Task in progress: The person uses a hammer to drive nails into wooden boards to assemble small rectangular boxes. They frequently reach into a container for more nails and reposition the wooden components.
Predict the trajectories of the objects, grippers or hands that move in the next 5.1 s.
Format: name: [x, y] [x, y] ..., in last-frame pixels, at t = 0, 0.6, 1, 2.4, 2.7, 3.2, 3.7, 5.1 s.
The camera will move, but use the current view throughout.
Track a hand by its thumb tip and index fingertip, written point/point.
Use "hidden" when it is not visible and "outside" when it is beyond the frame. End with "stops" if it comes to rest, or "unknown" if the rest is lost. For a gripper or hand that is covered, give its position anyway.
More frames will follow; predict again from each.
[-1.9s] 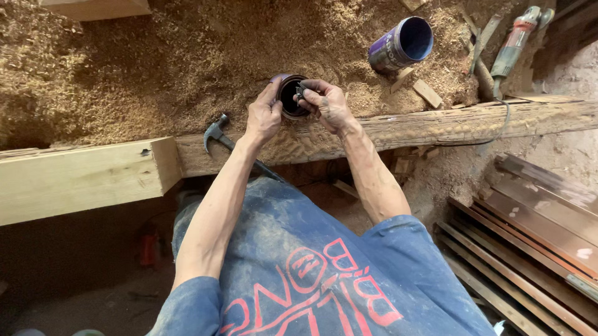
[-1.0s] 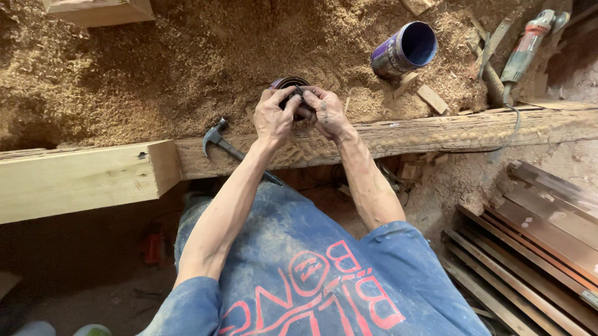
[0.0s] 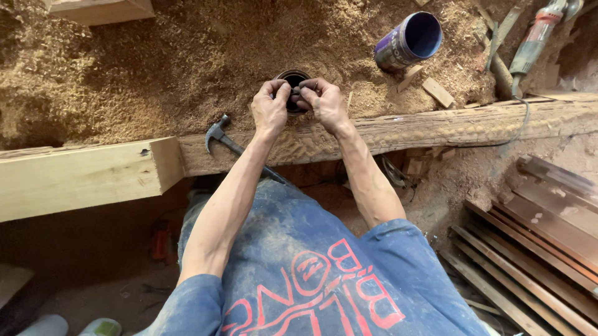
claw hammer: [236, 148] [236, 148] [236, 148] [223, 209] [214, 207] [218, 206] [224, 211] [204, 233]
pale rectangular wooden box: [86, 180] [86, 180] [86, 180] [86, 180] [86, 180] [86, 180] [22, 215] outside
small steel nail: [288, 99] [271, 109] [260, 115] [164, 167] [167, 169] [158, 173] [148, 179] [148, 179]
left hand: [286, 83]/[285, 83] [277, 99]/[271, 90] [273, 116]/[270, 105] [160, 173]/[164, 172] [165, 177]/[172, 173] [160, 180]/[170, 180] [154, 189]/[153, 149] [150, 200]/[143, 190]
right hand: [304, 88]/[300, 85] [283, 87]/[285, 86] [273, 101]/[277, 103] [220, 206]/[226, 190] [211, 203]/[220, 187] [213, 203]/[224, 184] [221, 204]/[229, 190] [197, 231]/[208, 212]

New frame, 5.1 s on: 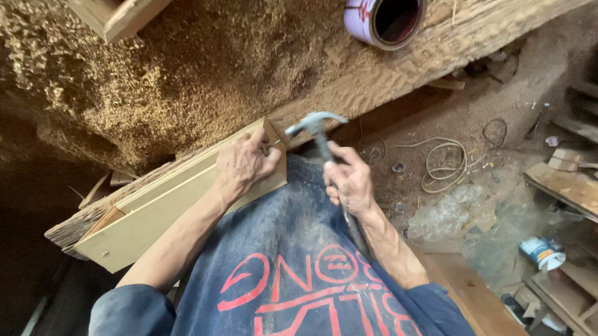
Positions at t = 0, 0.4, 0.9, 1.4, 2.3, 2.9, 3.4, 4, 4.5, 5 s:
claw hammer: [332, 166] [343, 157] [331, 166] [330, 164] [333, 171] [369, 151] [334, 170] [329, 168] [361, 147] [391, 134]
pale rectangular wooden box: [182, 199] [184, 192] [185, 192] [185, 191] [180, 190] [180, 189] [178, 186] [180, 193] [184, 194] [182, 189]
left hand: [274, 145]/[263, 137] [281, 157]/[261, 128] [280, 149]/[264, 127] [277, 149]/[263, 125] [276, 148]/[265, 125] [276, 147]/[263, 127] [273, 147]/[262, 125] [273, 144]/[261, 123] [270, 137]/[251, 118] [245, 135]/[233, 150]
right hand: [326, 166]/[329, 144] [339, 155]/[344, 135] [325, 164]/[328, 142] [324, 162]/[328, 140] [331, 174]/[331, 153] [368, 151]/[378, 131] [335, 161]/[336, 153] [325, 164]/[327, 144] [363, 145]/[370, 123] [399, 129]/[403, 117]

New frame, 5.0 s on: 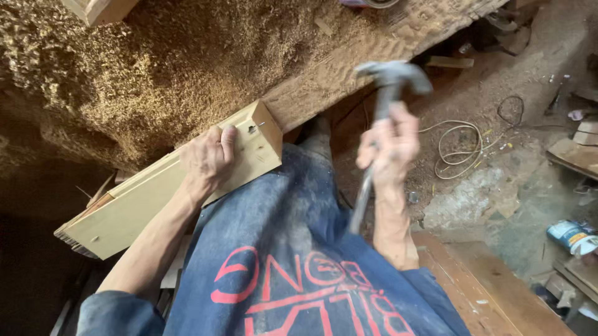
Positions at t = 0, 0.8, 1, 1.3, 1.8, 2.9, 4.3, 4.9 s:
claw hammer: [379, 126] [357, 128] [340, 140] [324, 140] [316, 26] [284, 31] [284, 31] [282, 25]
pale rectangular wooden box: [171, 185] [169, 175] [168, 182] [167, 183] [134, 173] [128, 168] [122, 147] [122, 147]
red and lilac tin can: [371, 3] [371, 3] [371, 3] [371, 3] [371, 3] outside outside outside
small steel nail: hidden hidden hidden hidden hidden hidden [255, 85] [182, 143]
left hand: [230, 130]/[221, 146] [226, 116]/[222, 134] [226, 115]/[220, 132] [225, 108]/[224, 126] [214, 116]/[194, 113] [213, 144]/[207, 141] [253, 98]/[250, 89] [187, 147]/[183, 145]
right hand: [383, 118]/[387, 106] [365, 115]/[373, 101] [336, 126]/[337, 114] [311, 140]/[311, 114] [317, 33]/[315, 14] outside [259, 76]/[272, 86] [295, 37]/[292, 15]

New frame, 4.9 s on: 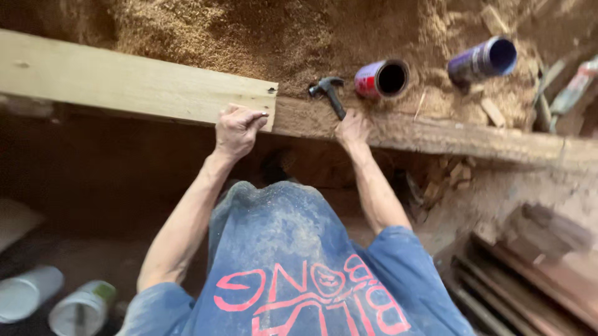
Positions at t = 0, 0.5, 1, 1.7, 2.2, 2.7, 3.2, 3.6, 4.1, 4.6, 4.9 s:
claw hammer: [339, 112] [311, 155] [270, 159] [289, 162] [277, 163] [289, 161] [310, 164] [288, 165] [296, 152] [310, 169] [283, 166]
pale rectangular wooden box: [131, 84] [131, 84] [131, 84] [144, 82] [142, 80] [144, 82] [148, 82] [144, 81] [146, 83] stops
left hand: [267, 118]/[264, 115] [257, 112]/[257, 110] [258, 114]/[258, 111] [264, 134]/[250, 80] [276, 121]/[265, 78] [266, 122]/[265, 77] [220, 116]/[237, 69] stops
right hand: [342, 123]/[350, 111] [301, 156]/[303, 148] [265, 155]/[274, 141] [284, 158]/[290, 145] [270, 157]/[279, 142] [283, 157]/[296, 142] [317, 156]/[311, 146] [290, 152]/[287, 144] [293, 150]/[303, 130] [320, 159]/[312, 150] [286, 151]/[278, 150]

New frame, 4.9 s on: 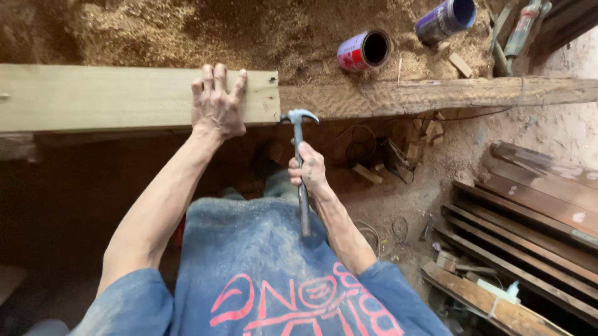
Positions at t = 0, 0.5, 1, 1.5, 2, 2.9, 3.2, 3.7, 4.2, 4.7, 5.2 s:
claw hammer: [301, 159] [299, 158] [302, 156] [305, 153] [319, 146] [314, 149] [297, 153] [326, 138] [331, 85] [332, 92] [332, 92]
pale rectangular wooden box: [136, 98] [131, 94] [131, 96] [125, 98] [123, 96] [130, 103] [152, 100] [191, 93] [204, 67] [192, 72] [185, 81]
red and lilac tin can: [363, 51] [363, 51] [363, 51] [363, 51] [363, 51] [363, 51] [363, 51] [363, 51] [363, 51] [363, 51] [368, 64]
left hand: [231, 117]/[241, 70] [279, 128]/[247, 64] [277, 127]/[251, 66] [280, 127]/[249, 67] [278, 127]/[250, 68] [270, 117]/[247, 66] [282, 123]/[252, 70] [296, 120]/[275, 71] [303, 105]/[283, 73] [283, 103]/[274, 102] [222, 78]/[226, 91]
right hand: [303, 143]/[293, 144] [300, 144]/[291, 141] [303, 142]/[293, 139] [304, 141]/[299, 141] [314, 148]/[317, 131] [313, 154]/[317, 139] [305, 145]/[308, 136] [349, 124]/[346, 114] [356, 78]/[355, 70] [367, 36]/[367, 30] [370, 76]/[374, 69]

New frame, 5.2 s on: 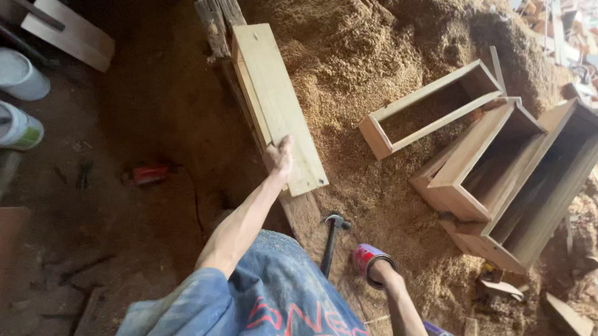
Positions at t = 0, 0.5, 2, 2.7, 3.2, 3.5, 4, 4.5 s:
claw hammer: [330, 245] [330, 245] [330, 245] [334, 254] [343, 267] [342, 252] [358, 238] [401, 243]
pale rectangular wooden box: [276, 110] [267, 116] [289, 110] stops
red and lilac tin can: [373, 264] [377, 265] [391, 264] stops
small steel nail: hidden hidden [401, 283] [367, 230] [342, 191] [341, 190] [340, 189] [336, 189]
left hand: [291, 138]/[284, 149] [279, 143]/[273, 156] [396, 285]/[408, 272] [332, 231]/[335, 223] [341, 190]/[343, 186] [340, 190]/[341, 186] [339, 188]/[339, 188] [333, 166]/[342, 163]
right hand: [365, 272]/[373, 274] [375, 274]/[382, 275] [407, 286]/[399, 289] [338, 258]/[345, 254] [349, 261]/[348, 259] [348, 243]/[350, 238] [359, 234]/[366, 223] [399, 243]/[401, 230]

